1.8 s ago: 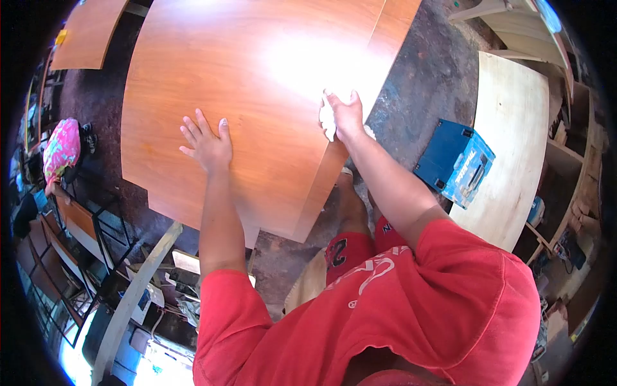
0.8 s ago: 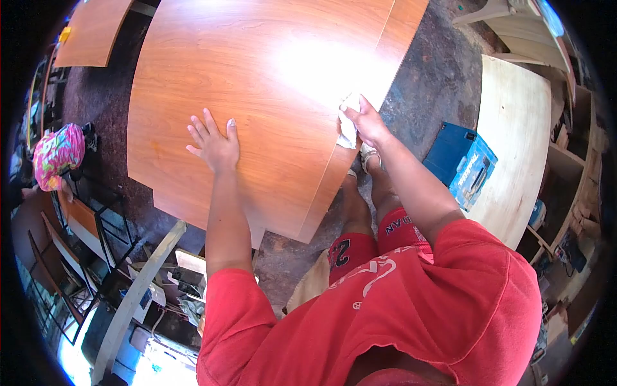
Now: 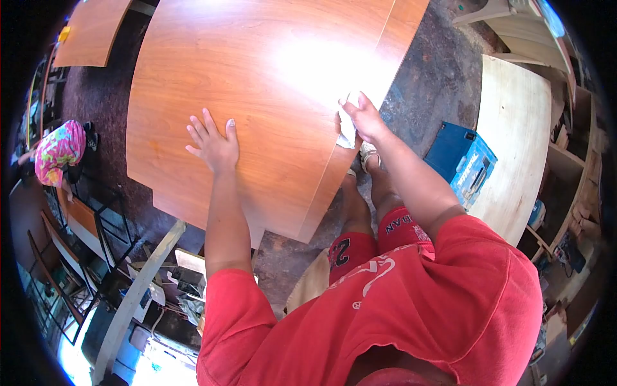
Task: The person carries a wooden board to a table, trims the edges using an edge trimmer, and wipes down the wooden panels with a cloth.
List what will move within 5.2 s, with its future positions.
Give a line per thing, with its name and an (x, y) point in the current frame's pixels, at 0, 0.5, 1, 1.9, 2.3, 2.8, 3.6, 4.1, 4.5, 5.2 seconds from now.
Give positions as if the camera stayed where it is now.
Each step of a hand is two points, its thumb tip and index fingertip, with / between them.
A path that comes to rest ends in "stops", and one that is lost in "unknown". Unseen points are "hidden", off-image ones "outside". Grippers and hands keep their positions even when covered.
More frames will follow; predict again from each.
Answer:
white cloth: (347, 124) (344, 125) (349, 127) (344, 124) (368, 70) (339, 138) (335, 183) (323, 95) (361, 34) (299, 259)
right hand: (341, 98)/(343, 95) (337, 92)/(342, 92) (341, 95)/(344, 90) (339, 103)/(340, 98) (369, 40)/(367, 49) (345, 92)/(348, 97) (328, 162)/(336, 156) (333, 108)/(330, 81) (344, 53)/(345, 34) (288, 256)/(283, 247)

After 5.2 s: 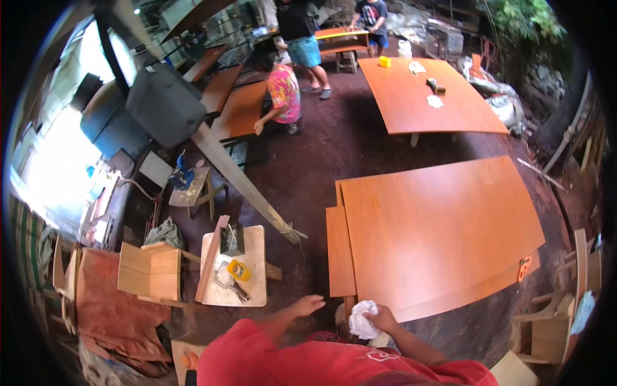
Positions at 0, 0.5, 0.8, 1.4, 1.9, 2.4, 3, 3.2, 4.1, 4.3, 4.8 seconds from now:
white cloth: (363, 319) (405, 328) (399, 331) (360, 329) (370, 341) (365, 334) (401, 313) (397, 321) (384, 328) (385, 324) (389, 313)
large orange-brown wooden panel: (441, 232) (441, 232) (441, 232) (441, 232) (441, 232) (441, 232) (428, 235) (431, 239) (430, 248) (431, 248) (427, 241)
left hand: (325, 301)/(324, 297) (335, 333)/(329, 332) (319, 309)/(313, 307) (287, 288)/(287, 289) (302, 293)/(302, 290) (319, 247)/(320, 242) (366, 186)/(358, 179) (365, 191)/(357, 183) (366, 196)/(363, 186) (366, 195)/(362, 185) (361, 187)/(357, 178)
right hand: (365, 312)/(365, 307) (411, 321)/(412, 316) (404, 327)/(405, 323) (366, 330)/(375, 327) (379, 342)/(384, 337) (384, 320)/(387, 329) (416, 297)/(420, 311) (411, 306)/(412, 314) (399, 316)/(398, 319) (399, 314)/(399, 316) (403, 301)/(403, 306)

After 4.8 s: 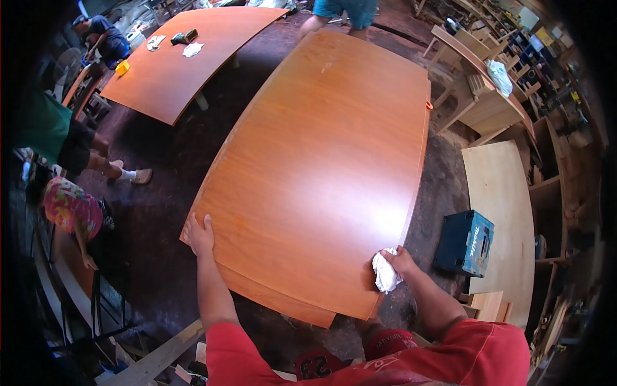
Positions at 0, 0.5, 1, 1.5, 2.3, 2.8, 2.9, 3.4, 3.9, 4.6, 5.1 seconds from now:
white cloth: (386, 270) (381, 272) (401, 352) (409, 340) (356, 342) (346, 299) (331, 291) (162, 214) (88, 132) (67, 136) (66, 111)
large orange-brown wooden panel: (321, 174) (316, 167) (319, 148) stops
left hand: (206, 215)/(191, 211) (213, 230)/(191, 219) (284, 324)/(272, 301) (280, 337)/(266, 320) (197, 275)/(193, 275) (159, 259)/(159, 266) (145, 251)/(146, 261) (123, 220)/(126, 216) (86, 133)/(92, 132) (66, 134)/(67, 135) (65, 109)/(67, 110)
right hand: (382, 248)/(384, 249) (376, 250)/(390, 246) (403, 335)/(410, 331) (412, 325)/(420, 316) (351, 339)/(364, 332) (345, 293)/(350, 291) (330, 281)/(334, 281) (162, 202)/(171, 203) (86, 123)/(89, 124) (69, 86)/(71, 86) (89, 75)/(90, 76)

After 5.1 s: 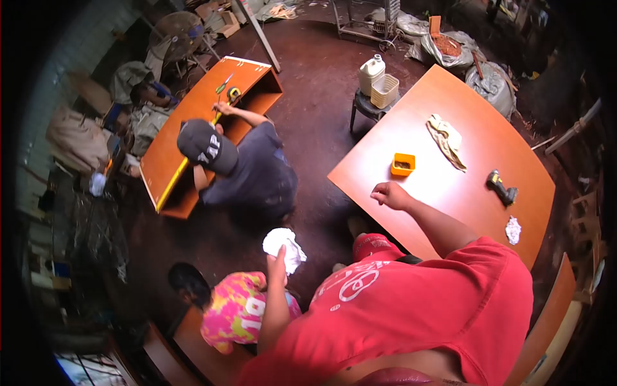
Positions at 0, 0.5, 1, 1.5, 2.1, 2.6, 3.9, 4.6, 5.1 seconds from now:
white cloth: (284, 248) (285, 208) (287, 193) (281, 169) (312, 128) (276, 200) (265, 210) (267, 228) (264, 217)
white plastic jug with blue label: (371, 73) (371, 73) (374, 79) (343, 75) (344, 158) (327, 182) (323, 199) (317, 212) (302, 227)
left hand: (283, 244)/(283, 240) (285, 204)/(276, 205) (289, 187)/(281, 191) (280, 168)/(278, 169) (317, 137)/(311, 120) (278, 199)/(271, 190) (267, 210)/(264, 201) (269, 227)/(268, 219) (268, 222)/(257, 212)
right hand: (372, 192)/(374, 194) (360, 74)/(364, 71) (369, 62)/(379, 59) (343, 68)/(348, 64) (320, 132)/(326, 130) (282, 195)/(286, 188) (273, 206)/(279, 202) (272, 222)/(276, 217) (265, 218)/(272, 218)

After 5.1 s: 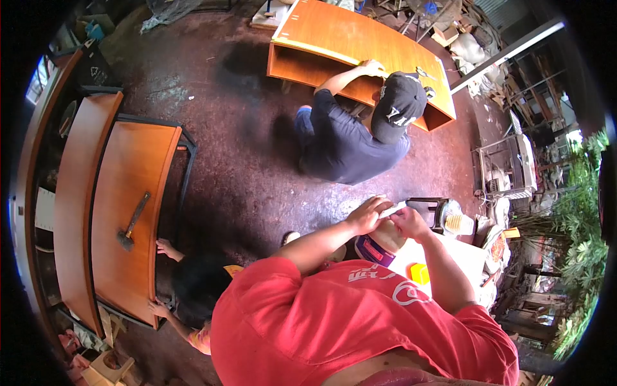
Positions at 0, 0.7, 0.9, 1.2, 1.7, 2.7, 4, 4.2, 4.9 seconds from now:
white cloth: (390, 209) (356, 209) (360, 208) (393, 197) (436, 180) (423, 190) (365, 380) outside outside
white plastic jug with blue label: (382, 241) (384, 246) (385, 245) (395, 239) (456, 210) (470, 208) (477, 213) stops
left hand: (384, 214)/(392, 201) (360, 212)/(367, 214) (363, 210)/(368, 210) (393, 200)/(393, 198) (436, 176)/(434, 182) (425, 188)/(420, 189) (409, 336)/(411, 338) outside outside
right hand: (392, 213)/(391, 218) (365, 212)/(369, 213) (369, 211)/(374, 213) (401, 211)/(403, 213) (474, 210)/(472, 211) (480, 205)/(481, 211) (364, 385)/(365, 382) outside outside

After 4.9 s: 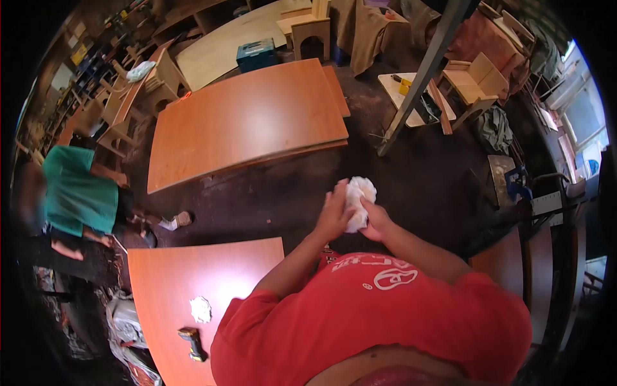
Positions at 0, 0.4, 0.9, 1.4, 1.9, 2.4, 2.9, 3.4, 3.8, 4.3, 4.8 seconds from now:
white cloth: (360, 202) (350, 92) (354, 59) (359, 45) (283, 62) (264, 72) (266, 71) (236, 77) (269, 69) (272, 68) (238, 76)
left hand: (352, 208)/(343, 181) (335, 130)/(322, 117) (314, 157)/(294, 162) (329, 126)/(312, 133) (283, 87)/(270, 92) (274, 89)/(263, 93) (272, 88)/(261, 93) unknown
right hand: (363, 194)/(352, 191) (354, 83)/(343, 85) (354, 50)/(349, 56) (359, 37)/(354, 43) (294, 60)/(283, 58) (274, 72)/(263, 68) (275, 70)/(263, 69) (242, 75)/(238, 76) (266, 68)/(270, 72) (271, 67)/(273, 70) (239, 74)/(246, 79)

